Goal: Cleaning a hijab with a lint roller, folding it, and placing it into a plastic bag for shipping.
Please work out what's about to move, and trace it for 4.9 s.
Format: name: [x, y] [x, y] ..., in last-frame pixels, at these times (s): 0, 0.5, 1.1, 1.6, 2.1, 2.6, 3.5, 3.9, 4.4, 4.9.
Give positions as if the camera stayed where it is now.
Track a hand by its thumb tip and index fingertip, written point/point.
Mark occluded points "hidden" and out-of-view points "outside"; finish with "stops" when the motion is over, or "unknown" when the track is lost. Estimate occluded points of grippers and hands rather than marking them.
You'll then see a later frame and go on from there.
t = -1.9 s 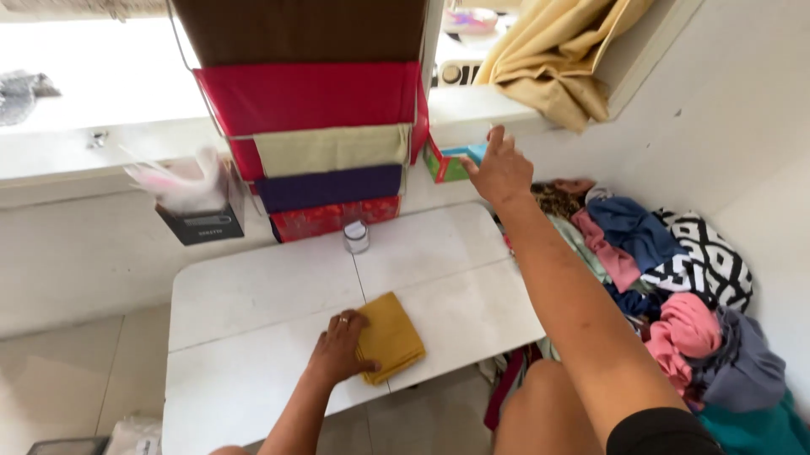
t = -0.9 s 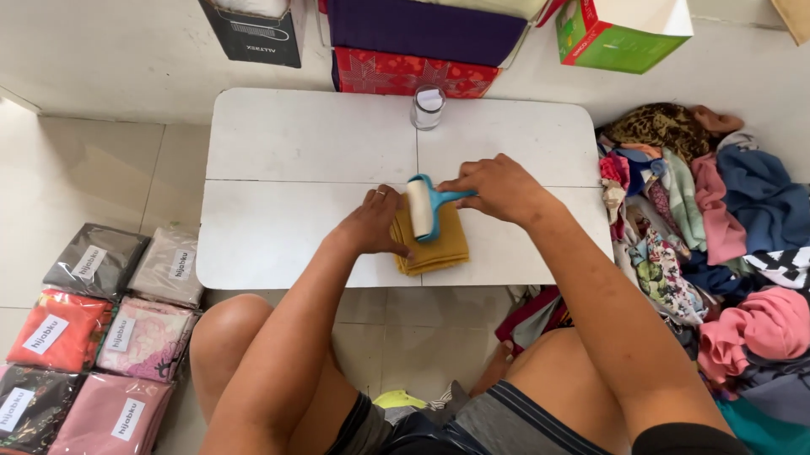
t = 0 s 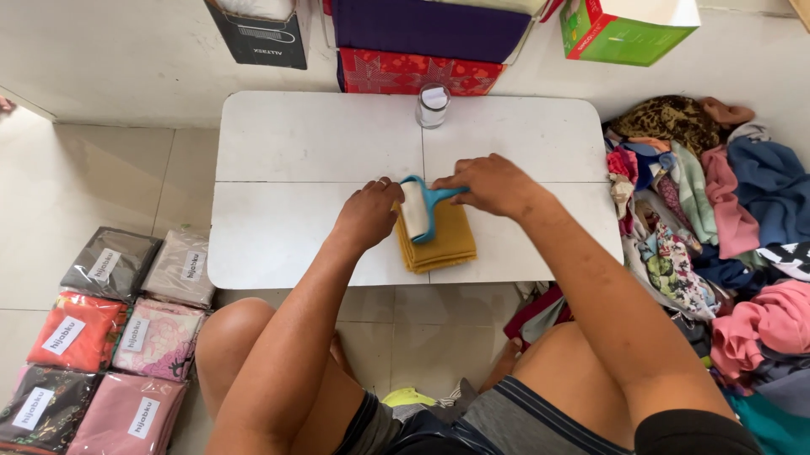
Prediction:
blue lint roller: [427, 203] [443, 197] [459, 201] [455, 203] [465, 232] [477, 214] [467, 198] [418, 200] outside [670, 16]
left hand: [392, 214]/[398, 200] [402, 226]/[401, 208] [411, 242]/[401, 209] [408, 252]/[401, 208] [407, 250]/[401, 207] [407, 250]/[404, 205] [380, 220]/[395, 192] [381, 197]/[398, 174] [423, 233]/[418, 206] [420, 238]/[428, 214]
right hand: [453, 202]/[435, 188] [477, 197]/[457, 182] [482, 206]/[481, 190] [477, 217]/[478, 205] [484, 232]/[484, 215] [503, 218]/[488, 202] [494, 202]/[479, 188] [451, 199]/[432, 185] [692, 27]/outside [621, 37]/outside

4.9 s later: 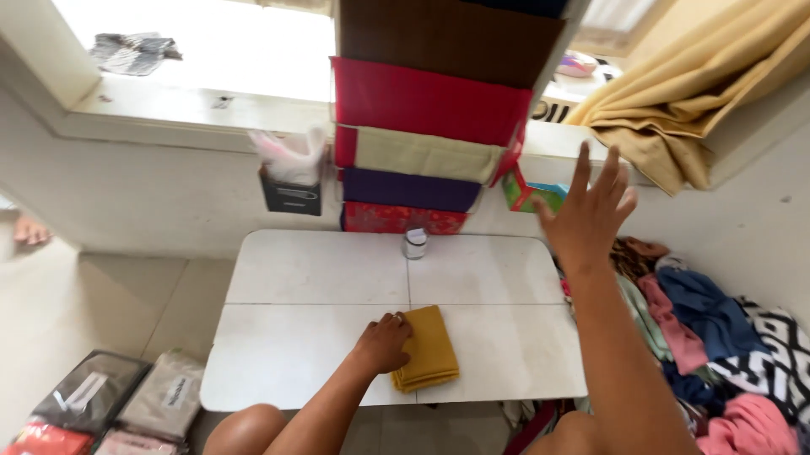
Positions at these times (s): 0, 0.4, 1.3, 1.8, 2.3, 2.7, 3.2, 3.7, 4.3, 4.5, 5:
folded mustard yellow hijab: [424, 348] [424, 348] [424, 348] [424, 348] [424, 348] [424, 348] [424, 348] [424, 348] [426, 349] [463, 323] [483, 333]
clear plastic bag: hidden hidden hidden [483, 261] [436, 284] [423, 315] [403, 310] [367, 321] [324, 324] [340, 324] [378, 329]
left hand: [400, 357]/[406, 335] [346, 209]/[331, 193] [317, 148]/[314, 145] [427, 242]/[426, 251] [367, 276]/[373, 279] [364, 292]/[364, 292] [365, 281]/[358, 258] [389, 338]/[381, 308] [366, 335]/[357, 308] [378, 336]/[380, 313] [412, 332]/[416, 313]
right hand: [526, 205]/[576, 159] [428, 363]/[416, 330] [442, 372]/[431, 335] [483, 280]/[442, 273] [553, 269]/[450, 281] [466, 297]/[446, 280] [432, 310]/[432, 280] [409, 315]/[410, 295] [434, 344]/[441, 332] [472, 323]/[468, 305] [490, 330]/[480, 309]

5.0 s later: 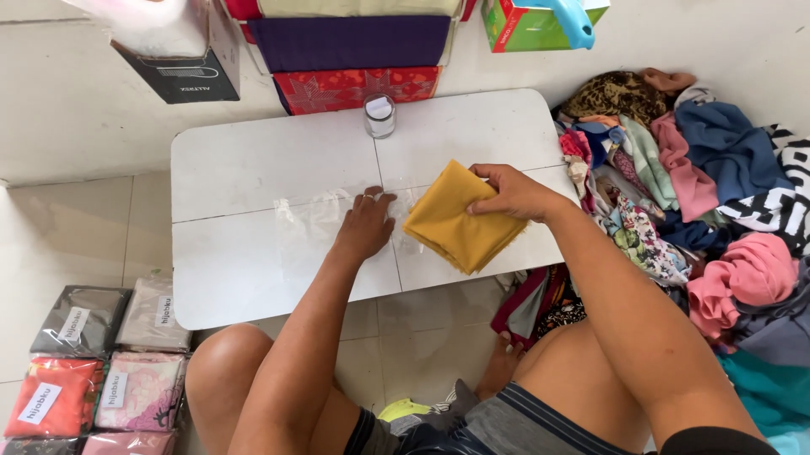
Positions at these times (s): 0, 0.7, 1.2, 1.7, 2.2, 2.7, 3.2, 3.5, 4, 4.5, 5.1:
folded mustard yellow hijab: [463, 217] [449, 239] [425, 197] [430, 212] [399, 206] [437, 215] [398, 310] [435, 244] [421, 257] [445, 223] [442, 232]
clear plastic bag: [348, 225] [332, 229] [332, 229] [332, 229] [332, 229] [336, 251] [370, 245] [384, 241] [396, 224] [360, 231] [355, 223]
left hand: [389, 221]/[392, 199] [426, 230]/[429, 204] [396, 195]/[392, 169] [395, 205]/[404, 188] [384, 207]/[396, 186] [376, 219]/[377, 198] [352, 203]/[346, 176] [361, 212]/[355, 182] [378, 240]/[382, 214] [388, 235]/[390, 219] [393, 231]/[391, 227]
right hand: [472, 211]/[461, 187] [455, 222]/[437, 203] [453, 200]/[450, 167] [458, 201]/[457, 188] [410, 238]/[407, 187] [443, 233]/[431, 203] [416, 308]/[395, 290] [449, 258]/[434, 231] [440, 266]/[421, 244] [458, 232]/[445, 210] [458, 240]/[442, 217]

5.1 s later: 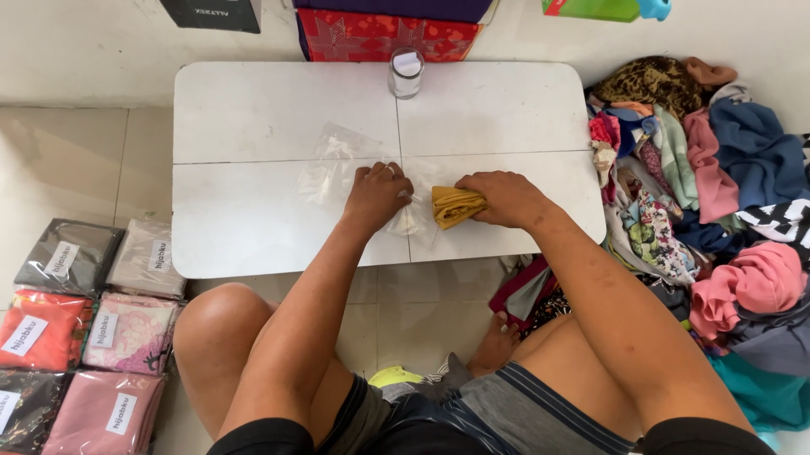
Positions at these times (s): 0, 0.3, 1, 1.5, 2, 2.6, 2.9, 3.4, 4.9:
folded mustard yellow hijab: [461, 206] [469, 199] [490, 202] [468, 202] [463, 162] [448, 181] [438, 196] [432, 180] [437, 191]
clear plastic bag: [371, 186] [379, 184] [398, 176] [395, 175] [425, 134] [397, 146] [382, 167] [365, 155] [370, 158]
left hand: [408, 200]/[406, 195] [410, 187]/[410, 186] [406, 164]/[407, 163] [422, 170]/[424, 168] [426, 134]/[393, 99] [364, 168]/[429, 154] [352, 171]/[409, 163] [354, 161]/[407, 153] [382, 152]/[406, 151]
right hand: [476, 216]/[462, 190] [478, 213]/[468, 186] [476, 202]/[494, 191] [459, 209]/[471, 175] [464, 180]/[472, 139] [440, 204]/[475, 123] [464, 172]/[473, 126] [450, 158]/[461, 152] [449, 215]/[418, 149]

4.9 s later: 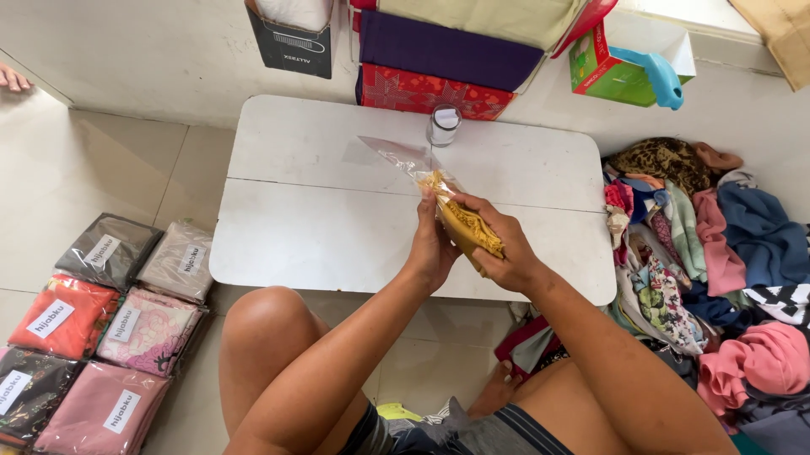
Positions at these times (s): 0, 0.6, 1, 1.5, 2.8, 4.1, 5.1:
folded mustard yellow hijab: [464, 225] [449, 221] [436, 208] [443, 199] [501, 169] [478, 213] [493, 197]
clear plastic bag: [427, 185] [417, 177] [402, 173] [427, 182] [499, 181] [490, 168] [511, 169]
left hand: [421, 185]/[436, 187] [411, 185]/[441, 191] [381, 175]/[427, 177] [411, 184]/[454, 184] [476, 224]/[459, 176] [458, 204]/[449, 159] [462, 215]/[461, 178]
right hand: [474, 247]/[453, 185] [456, 250]/[434, 204] [456, 239]/[453, 214] [445, 244]/[458, 204] [510, 237]/[519, 199] [498, 211]/[498, 189] [503, 223]/[510, 194]

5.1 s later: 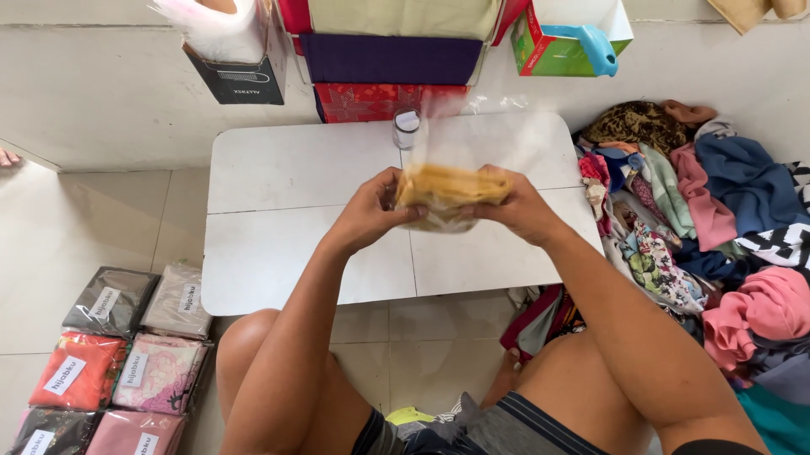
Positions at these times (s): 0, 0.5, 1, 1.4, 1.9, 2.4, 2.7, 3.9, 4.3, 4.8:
folded mustard yellow hijab: [449, 193] [397, 234] [388, 220] [380, 228] stops
clear plastic bag: [462, 164] [423, 204] [412, 215] [409, 222] stops
white hijabku label card: hidden hidden hidden hidden hidden [412, 121] [415, 171] [458, 197] [454, 201] [442, 202]
left hand: [423, 215]/[418, 181] [403, 198]/[389, 182] [431, 233]/[412, 193] [435, 238]/[422, 191] [437, 241]/[429, 214] [416, 185]/[418, 190] [413, 167]/[420, 170] [385, 223]/[374, 195] [387, 224]/[376, 200] [381, 225]/[371, 197]
right hand: [465, 217]/[468, 189] [430, 218]/[428, 219] [453, 258]/[467, 262] [422, 150]/[423, 147] [416, 130]/[415, 122] [427, 121]/[419, 121] [433, 181]/[423, 163] [464, 196]/[460, 193] [467, 199]/[459, 197] [445, 210]/[443, 203]

